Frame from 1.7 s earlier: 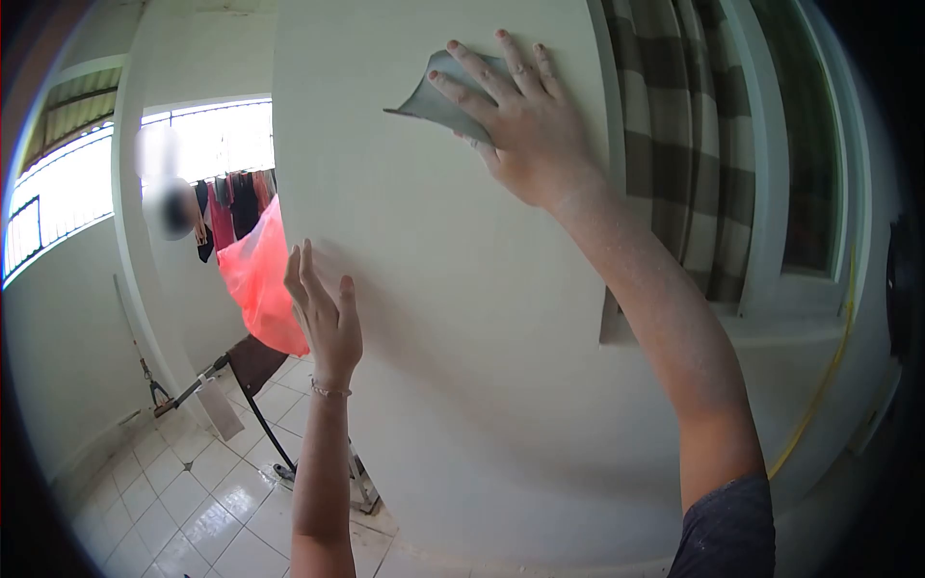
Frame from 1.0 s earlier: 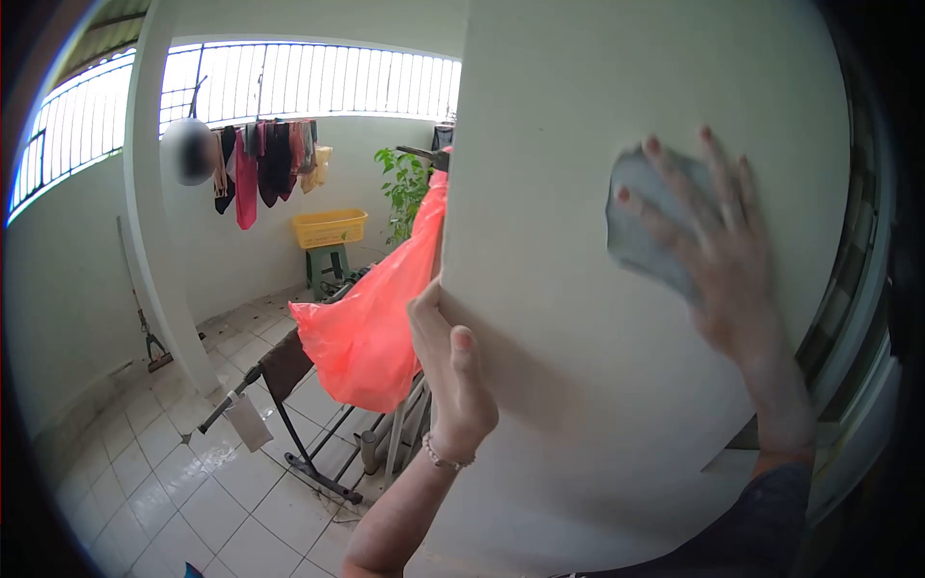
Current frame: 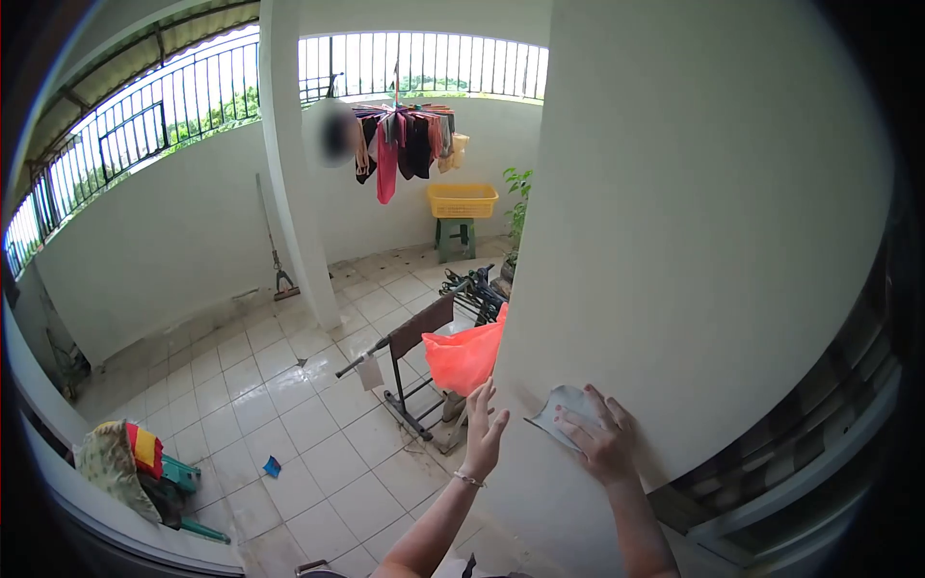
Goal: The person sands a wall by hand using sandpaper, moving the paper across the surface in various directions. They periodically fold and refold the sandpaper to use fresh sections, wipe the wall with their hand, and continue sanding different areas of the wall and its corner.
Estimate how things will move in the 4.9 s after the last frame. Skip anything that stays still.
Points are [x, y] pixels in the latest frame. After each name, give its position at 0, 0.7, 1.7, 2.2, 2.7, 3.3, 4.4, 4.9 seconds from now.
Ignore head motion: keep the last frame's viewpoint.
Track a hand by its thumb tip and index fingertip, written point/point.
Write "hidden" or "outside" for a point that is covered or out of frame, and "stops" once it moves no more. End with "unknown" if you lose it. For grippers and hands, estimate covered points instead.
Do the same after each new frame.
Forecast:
folded grey sandpaper sheet: [567, 418] [639, 512] [679, 466] [658, 391] [655, 450] [513, 344] [518, 354] [488, 313]
left hand: [510, 412]/[491, 377] [650, 529]/[663, 495] [696, 478]/[690, 436] [650, 385]/[608, 347] [685, 465]/[670, 423] [530, 337]/[496, 320] [558, 355]/[510, 338] [515, 310]/[498, 303]
right hand: [574, 431]/[567, 419] [636, 521]/[632, 513] [750, 421]/[778, 395] [746, 422]/[777, 397] [744, 421]/[775, 398] [740, 420]/[773, 400] [742, 418]/[764, 408] [741, 419]/[762, 410]

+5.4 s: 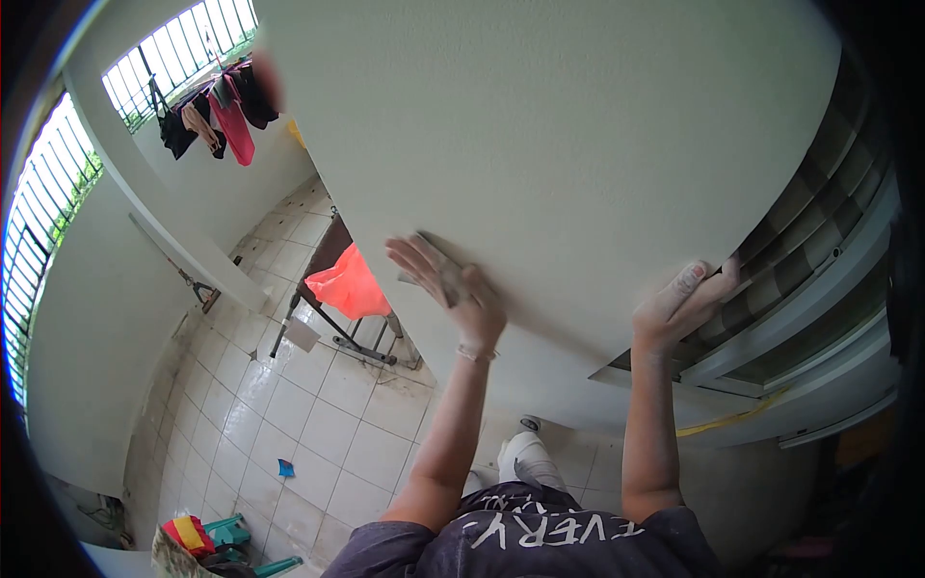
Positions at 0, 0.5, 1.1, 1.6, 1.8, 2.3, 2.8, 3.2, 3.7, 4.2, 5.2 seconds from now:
folded grey sandpaper sheet: [438, 269] [474, 315] [432, 311] [357, 240] [401, 304] [369, 227] [435, 238] [423, 302] [460, 273] [338, 136] [409, 268]
left hand: [473, 264]/[411, 238] [488, 302]/[431, 280] [454, 300]/[409, 285] [381, 233]/[393, 215] [411, 300]/[405, 279] [396, 220]/[357, 199] [465, 251]/[461, 211] [440, 294]/[453, 286] [468, 269]/[489, 250] [390, 153]/[362, 89] [427, 278]/[432, 243]
right hand: [699, 267]/[724, 243] [696, 265]/[720, 246] [698, 268]/[716, 250] [699, 269]/[718, 249] [700, 267]/[719, 250] [697, 266]/[717, 249] [687, 270]/[715, 257] [687, 269]/[717, 260] [688, 268]/[711, 256] [688, 266]/[712, 256] [680, 269]/[723, 255]

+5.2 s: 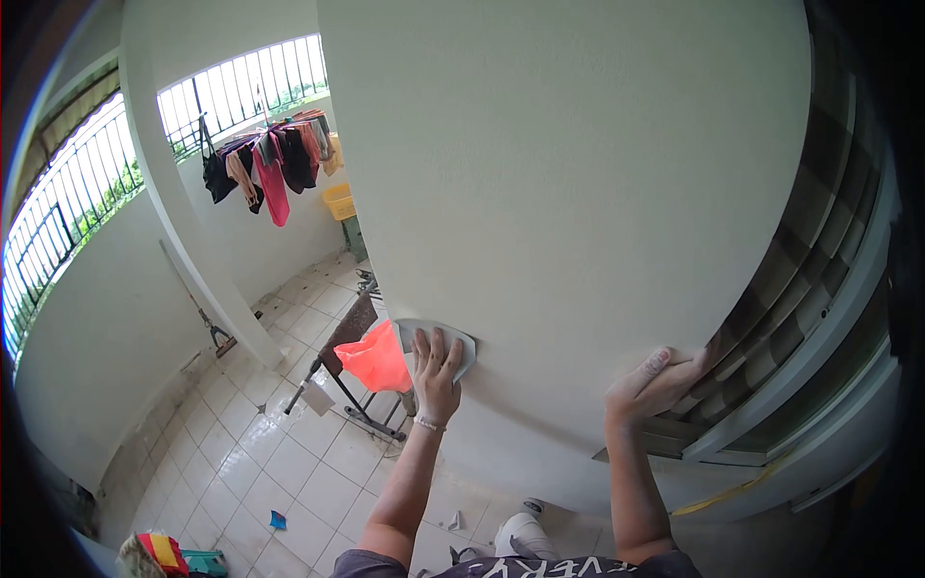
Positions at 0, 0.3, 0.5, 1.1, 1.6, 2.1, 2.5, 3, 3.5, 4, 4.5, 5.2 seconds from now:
folded grey sandpaper sheet: [435, 350] [423, 294] [421, 331] [450, 371] [375, 208] [386, 297] [425, 349] [520, 342] [621, 320] [534, 285] [534, 314] [499, 233]
left hand: [450, 361]/[457, 330] [453, 316]/[427, 274] [471, 354]/[439, 322] [462, 372]/[463, 348] [395, 245]/[397, 196] [406, 316]/[394, 279] [442, 359]/[437, 324] [538, 362]/[541, 327] [651, 318]/[637, 264] [585, 284]/[526, 233] [572, 312]/[529, 264] [545, 231]/[487, 184]
right hand: [665, 353]/[706, 337] [663, 352]/[704, 337] [663, 352]/[706, 337] [662, 353]/[706, 339] [663, 352]/[706, 337] [661, 352]/[705, 338] [660, 353]/[709, 338] [666, 369]/[707, 342] [656, 377]/[682, 353] [665, 378]/[687, 354] [678, 383]/[683, 366] [677, 382]/[681, 367]

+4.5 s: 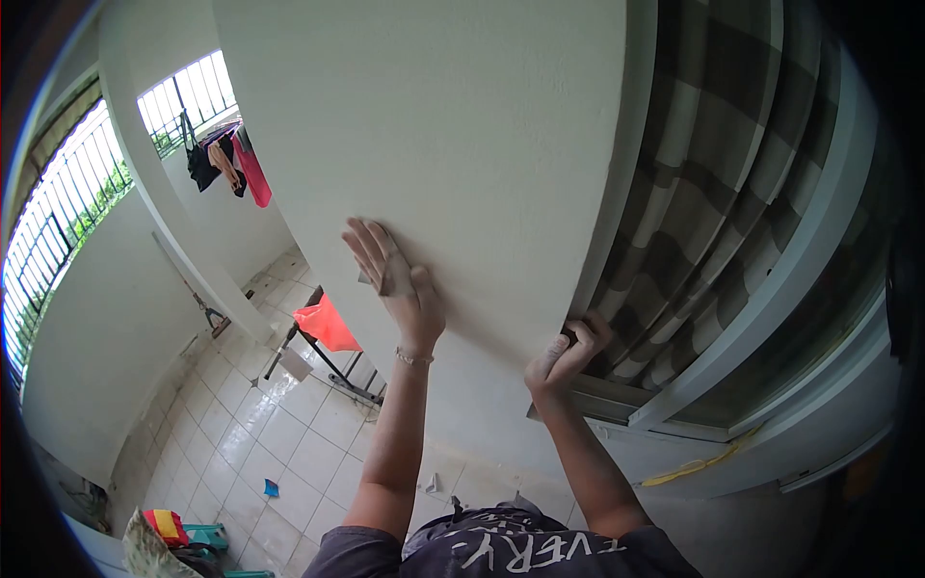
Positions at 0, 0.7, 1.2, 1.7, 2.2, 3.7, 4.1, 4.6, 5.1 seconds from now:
folded grey sandpaper sheet: [386, 263] [345, 199] [338, 267] [403, 333] [485, 378] [488, 326] [482, 334] [503, 285] [379, 264]
left hand: [424, 261]/[379, 221] [387, 191]/[333, 161] [392, 263]/[341, 237] [425, 327]/[400, 303] [497, 374]/[506, 365] [527, 336]/[498, 298] [520, 339]/[475, 304] [527, 296]/[517, 240] [400, 254]/[411, 250]
right hand: [560, 337]/[571, 320] [562, 336]/[570, 321] [562, 338]/[572, 322] [563, 335]/[569, 323] [564, 336]/[567, 324] [615, 374]/[624, 365] [621, 382]/[627, 371] [606, 376]/[611, 367] [616, 378]/[618, 367]

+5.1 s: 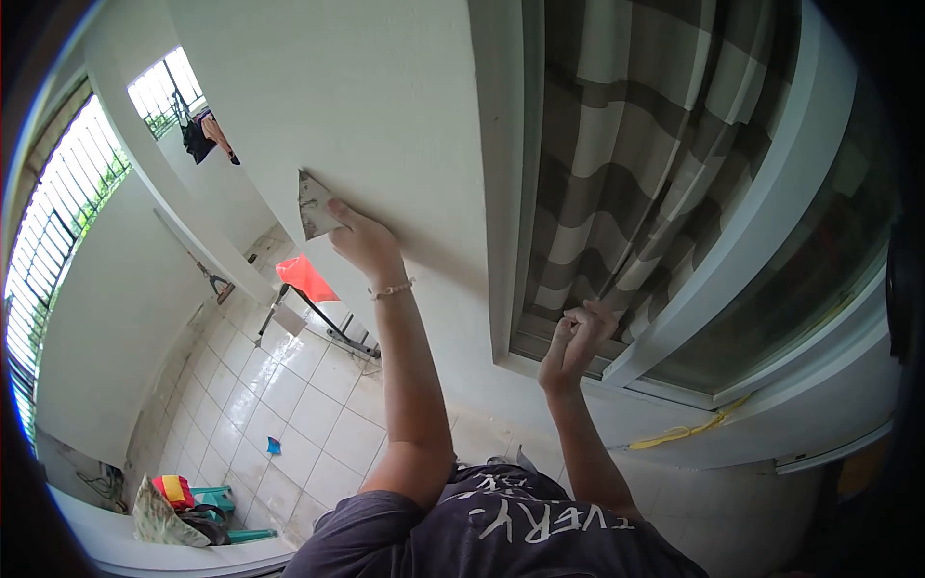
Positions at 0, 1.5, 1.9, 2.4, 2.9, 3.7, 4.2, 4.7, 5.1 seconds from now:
folded grey sandpaper sheet: [319, 207] [265, 186] [251, 178] [267, 193] [246, 141] [222, 144] [346, 327] [384, 361] [354, 197]
left hand: [334, 195]/[353, 192] [285, 183]/[267, 160] [281, 179]/[256, 159] [282, 192]/[272, 169] [261, 156]/[240, 126] [240, 154]/[216, 133] [345, 331]/[350, 323] [372, 348]/[392, 361] [273, 258]/[261, 223]
right hand: [567, 322]/[570, 310] [484, 331]/[488, 324] [492, 320]/[501, 317] [513, 318]/[521, 306] [520, 315]/[527, 303] [512, 312]/[513, 307] [448, 352]/[458, 347] [347, 369]/[388, 338] [338, 207]/[353, 136]

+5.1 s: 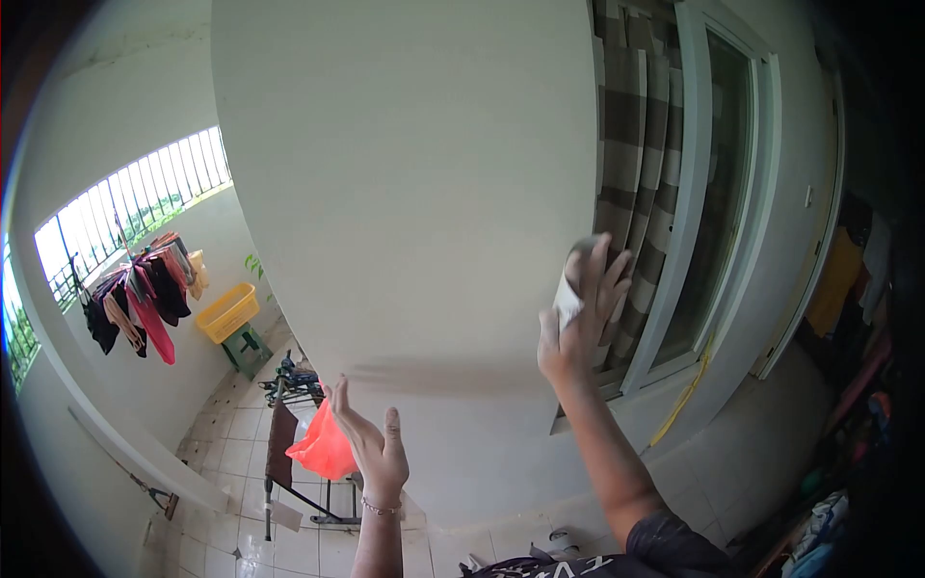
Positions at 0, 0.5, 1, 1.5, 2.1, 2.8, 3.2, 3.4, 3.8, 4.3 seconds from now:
folded grey sandpaper sheet: [575, 283] [456, 305] [405, 286] [389, 265] [441, 321] [529, 291] [456, 324] [538, 324] [484, 356] [446, 238]
left hand: [398, 408]/[345, 383] [398, 413]/[360, 394] [395, 421]/[360, 398] [397, 429]/[363, 397] [404, 438]/[362, 401] [401, 431]/[367, 399] [403, 435]/[368, 398] [401, 439]/[366, 399] [408, 426]/[367, 400] [412, 424]/[369, 398]
right hand: [542, 303]/[562, 245] [445, 322]/[415, 294] [390, 302]/[363, 265] [367, 290]/[341, 251] [428, 332]/[397, 307] [506, 310]/[495, 275] [445, 330]/[417, 303] [512, 336]/[492, 313] [477, 355]/[444, 343] [422, 276]/[397, 230]

